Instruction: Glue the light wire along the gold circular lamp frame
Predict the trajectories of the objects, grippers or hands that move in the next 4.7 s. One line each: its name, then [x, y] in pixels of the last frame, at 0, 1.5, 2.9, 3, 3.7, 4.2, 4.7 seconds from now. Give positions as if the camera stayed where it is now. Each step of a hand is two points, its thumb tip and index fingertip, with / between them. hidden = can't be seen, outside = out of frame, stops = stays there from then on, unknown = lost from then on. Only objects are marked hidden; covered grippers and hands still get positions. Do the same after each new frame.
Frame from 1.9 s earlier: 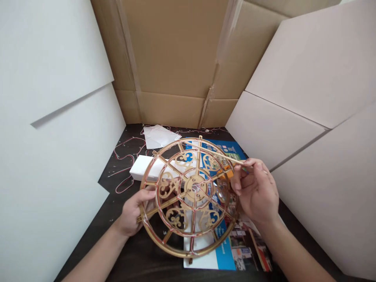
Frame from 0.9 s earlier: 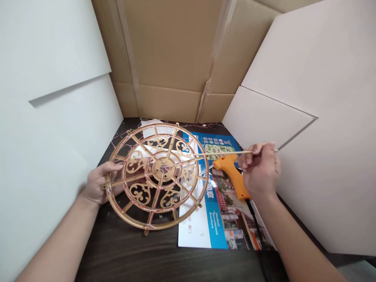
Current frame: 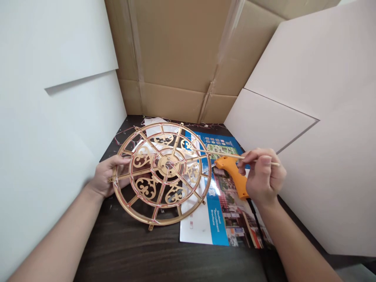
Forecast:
thin wooden stick: [240, 157] [230, 153] [229, 172] [229, 171] [226, 173] [232, 172] [224, 174]
left hand: [131, 160]/[144, 151] [134, 162]/[135, 160] [136, 167]/[133, 162] stops
right hand: [265, 156]/[244, 164] [262, 147]/[246, 157] [245, 179]/[230, 183] [244, 178]/[229, 183] [239, 177]/[227, 182] [253, 176]/[235, 181] [234, 179]/[220, 180]

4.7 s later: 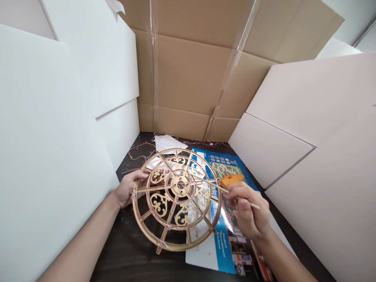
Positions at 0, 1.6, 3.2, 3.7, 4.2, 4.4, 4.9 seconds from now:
gold circular lamp frame with light wire: [179, 190] hidden [185, 170] [185, 169] [184, 172] [185, 173] [181, 177]
thin wooden stick: [230, 193] [215, 209] hidden hidden [253, 202] [299, 183] [181, 203]
right hand: [240, 199]/[227, 199] [238, 230]/[217, 218] unknown

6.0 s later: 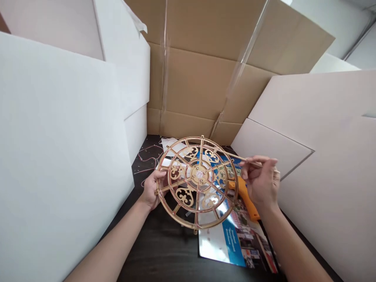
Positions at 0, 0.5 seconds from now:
thin wooden stick: [244, 160] [262, 158]
right hand: [274, 160]/[248, 163] [259, 162]/[250, 162]

